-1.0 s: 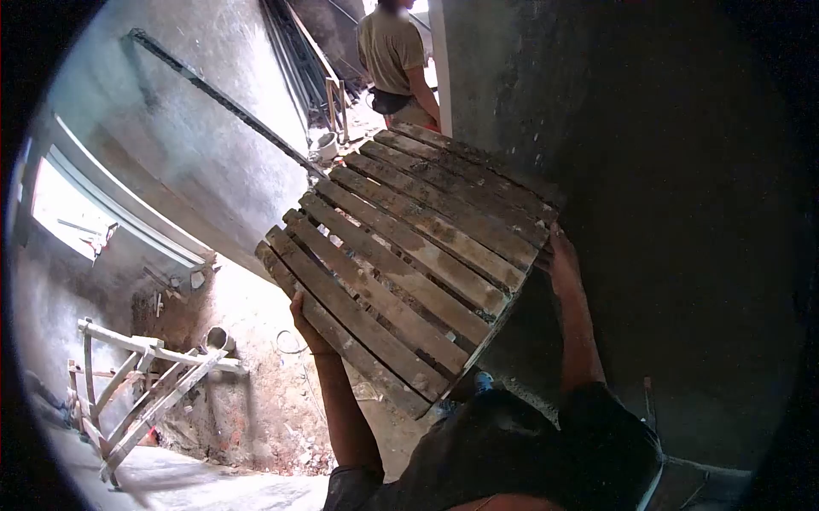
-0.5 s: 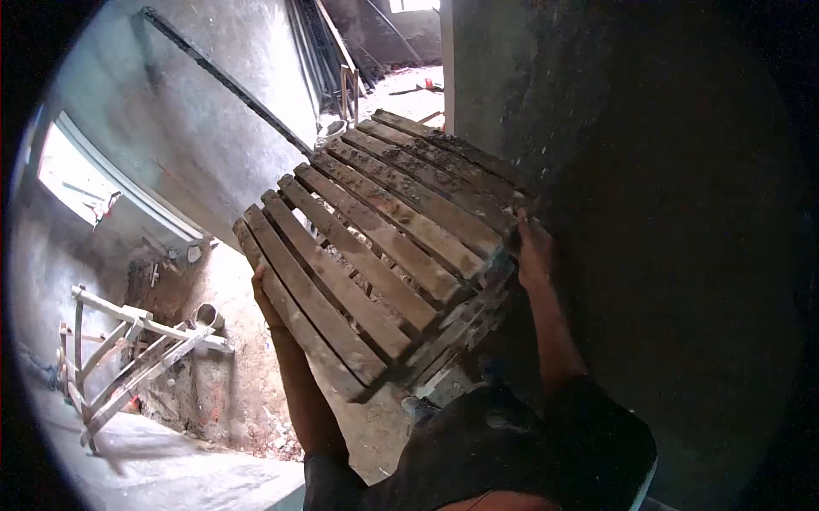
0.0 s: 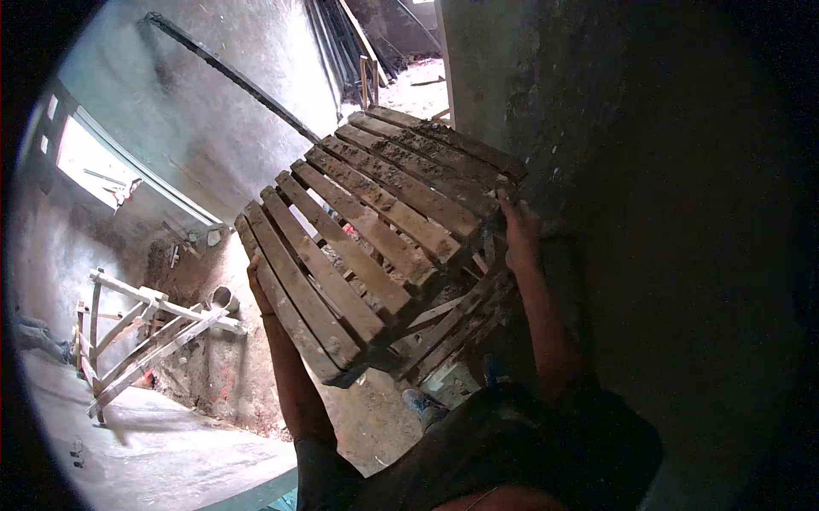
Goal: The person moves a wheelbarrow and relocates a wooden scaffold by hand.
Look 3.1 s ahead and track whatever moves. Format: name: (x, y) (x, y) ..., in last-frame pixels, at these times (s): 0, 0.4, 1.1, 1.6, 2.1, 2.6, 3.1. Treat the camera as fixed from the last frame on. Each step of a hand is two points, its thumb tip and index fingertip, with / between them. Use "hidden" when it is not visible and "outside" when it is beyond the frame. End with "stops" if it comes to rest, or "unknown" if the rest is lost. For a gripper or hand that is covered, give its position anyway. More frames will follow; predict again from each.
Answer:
slatted wooden scaffold platform: (380, 236) (398, 233) (389, 227) (399, 218) (438, 264) (433, 254) (402, 246)
left hand: (255, 262)/(275, 247) (279, 273)/(294, 258) (223, 244)/(234, 235) (251, 229)/(267, 221) (251, 291)/(267, 279) (255, 293)/(263, 273) (249, 278)/(255, 261)
right hand: (503, 195)/(509, 206) (522, 158)/(521, 166) (532, 250)/(519, 246) (463, 293)/(473, 280) (531, 332)/(525, 309) (533, 269)/(524, 264) (479, 232)/(473, 238)

